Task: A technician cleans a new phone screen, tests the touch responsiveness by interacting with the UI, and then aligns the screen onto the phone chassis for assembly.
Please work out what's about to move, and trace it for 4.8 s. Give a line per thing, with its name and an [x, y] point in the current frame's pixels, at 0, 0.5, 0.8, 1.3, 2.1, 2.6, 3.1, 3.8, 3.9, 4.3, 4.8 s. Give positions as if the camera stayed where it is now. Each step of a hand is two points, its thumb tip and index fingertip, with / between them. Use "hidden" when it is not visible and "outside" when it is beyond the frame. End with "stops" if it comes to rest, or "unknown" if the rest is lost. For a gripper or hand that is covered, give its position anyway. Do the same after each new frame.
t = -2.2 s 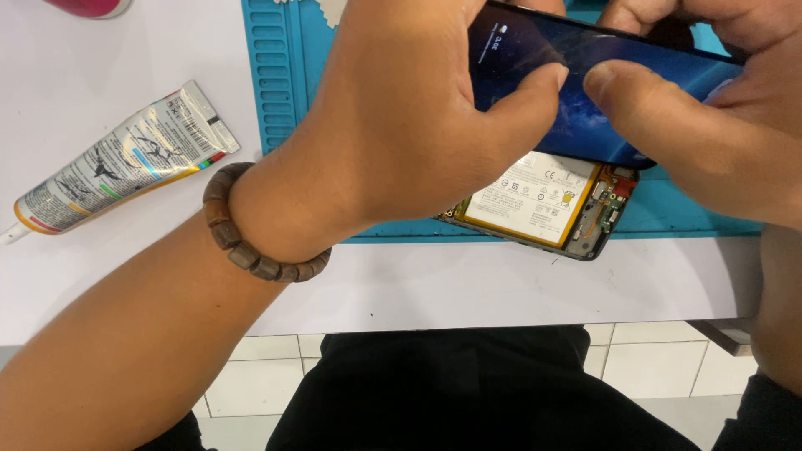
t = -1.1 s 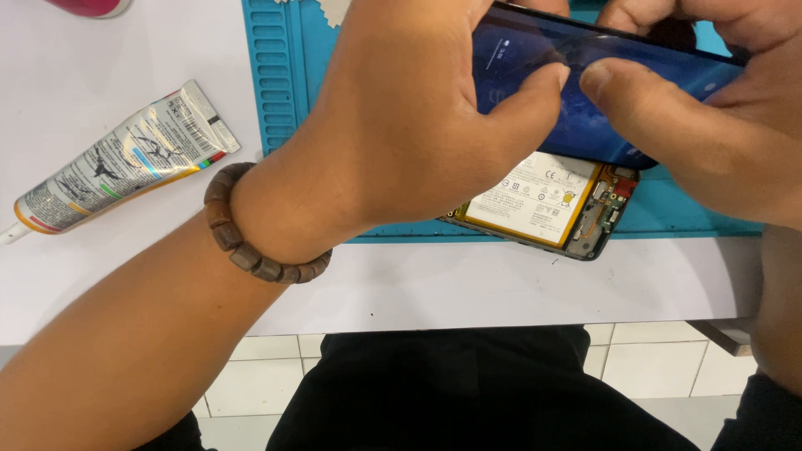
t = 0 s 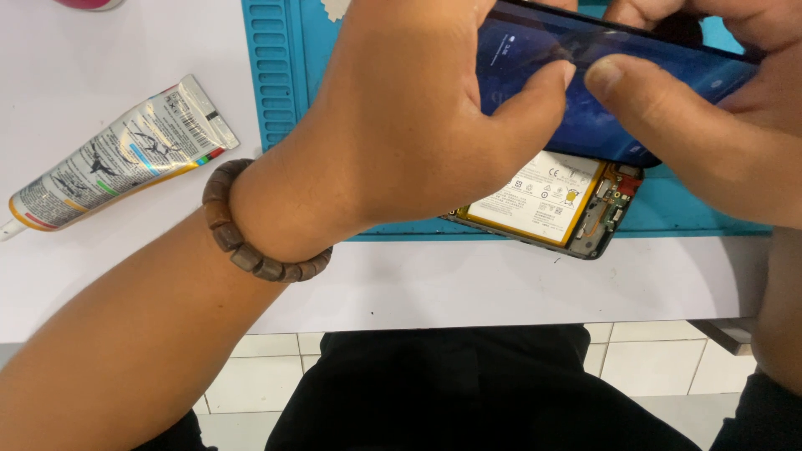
left hand: [562, 70]/[558, 11] [554, 70]/[563, 7] [558, 65]/[567, 20] [558, 73]/[561, 16] [530, 61]/[492, 64] [537, 63]/[482, 73] [539, 60]/[486, 72] [537, 64]/[497, 62] [532, 70]/[499, 64] [531, 66]/[487, 73] [533, 62]/[474, 80]
right hand: [604, 60]/[612, 45] [609, 55]/[623, 25] [598, 63]/[619, 58] [601, 62]/[623, 56] [603, 55]/[624, 50] [601, 55]/[618, 47] [601, 59]/[619, 47] [597, 57]/[620, 49] [608, 60]/[632, 25] [602, 58]/[631, 28] [603, 57]/[625, 22]

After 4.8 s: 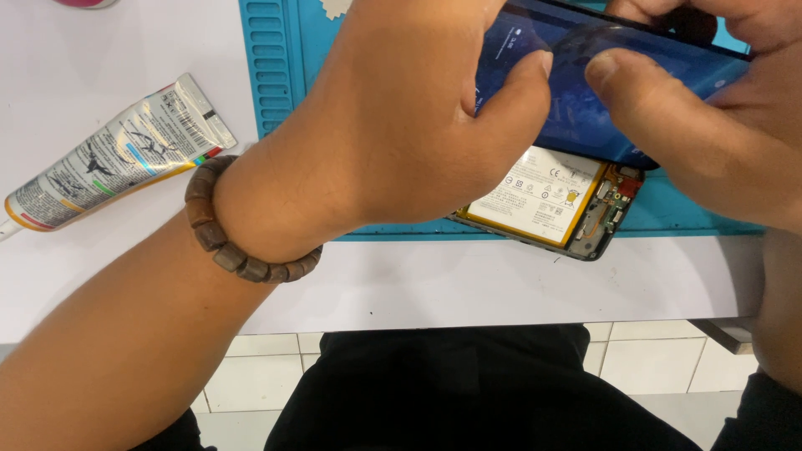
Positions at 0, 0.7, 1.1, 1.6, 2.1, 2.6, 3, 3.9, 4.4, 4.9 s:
phone screen with blue wallpaper: [603, 83] [613, 78] [609, 83] [609, 82] [607, 83] [608, 81] [608, 82] [616, 80] [590, 75] [618, 62]
left hand: [538, 62]/[478, 80] [556, 30]/[527, 49] [551, 34]/[526, 53] [556, 36]/[502, 69] [554, 39]/[510, 67] [557, 35]/[531, 55] [561, 30]/[496, 74] [555, 37]/[497, 72] [541, 22]/outside outside
right hand: [608, 56]/[631, 20] [632, 43]/outside [627, 43]/[638, 12] [627, 38]/[641, 12] [630, 43]/[641, 17] [624, 40]/outside [626, 38]/outside [636, 32]/outside outside/[635, 8] outside/[642, 17]

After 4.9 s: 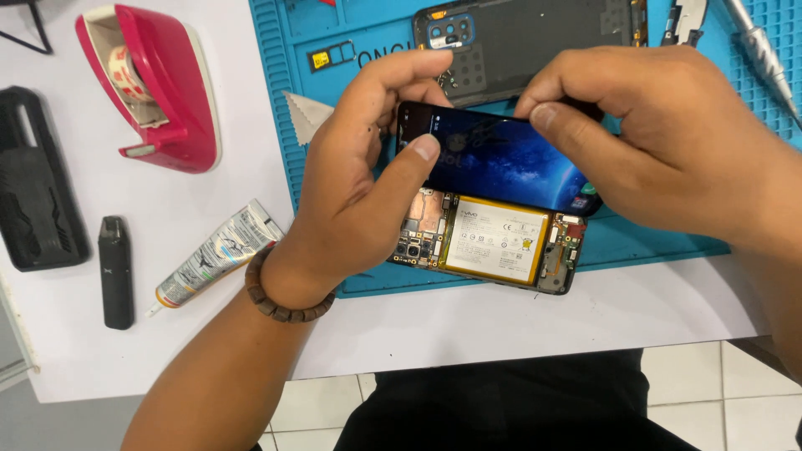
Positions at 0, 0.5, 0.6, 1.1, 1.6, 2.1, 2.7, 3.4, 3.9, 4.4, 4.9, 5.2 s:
phone screen with blue wallpaper: [499, 159] [502, 163] [499, 164] [495, 160] [486, 165] [481, 172] [462, 167] [449, 172] stops
left hand: [423, 140]/[444, 61] [408, 119]/[432, 68] [398, 119]/[421, 68] [398, 168]/[398, 140] [398, 167]/[376, 179] [391, 175]/[386, 183] [372, 178]/[365, 184] [374, 184]/[363, 192] [368, 187]/[359, 193] [367, 187]/[360, 194] [372, 183]/[350, 197] [372, 182]/[357, 195]
right hand: [550, 108]/[528, 121] [544, 114]/[525, 125] [546, 114]/[526, 124] [551, 104]/[531, 117] [506, 123]/[492, 108] [422, 140]/[436, 143] [432, 132]/[436, 125] [426, 141]/[423, 132] [425, 144]/[420, 137] [426, 143]/[423, 139] stops

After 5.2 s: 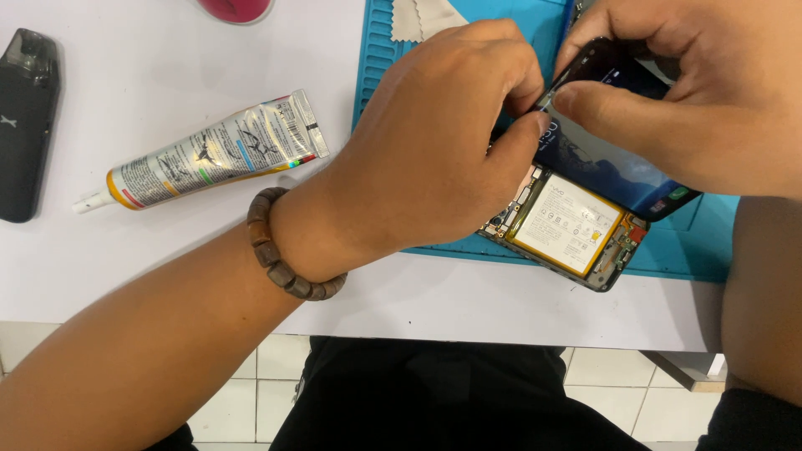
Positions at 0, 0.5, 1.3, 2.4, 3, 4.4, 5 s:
right hand: [562, 89]/[564, 85] [558, 92]/[561, 88] [555, 94]/[564, 88] [562, 97]/[563, 85] [555, 100]/[561, 93] [563, 101]/[567, 89] [558, 106]/[562, 95]

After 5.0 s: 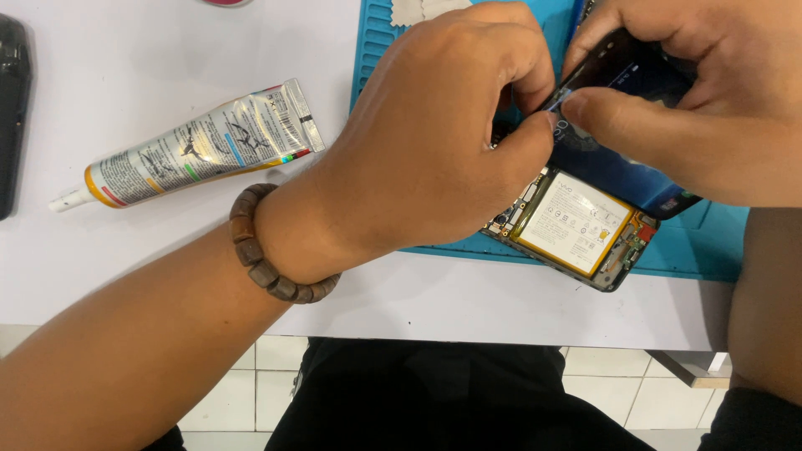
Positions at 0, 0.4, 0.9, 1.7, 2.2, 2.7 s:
right hand: [567, 98]/[571, 86] [565, 96]/[568, 86] [579, 96]/[575, 76] [577, 92]/[573, 82] [582, 87]/[579, 68] [567, 94]/[570, 83]

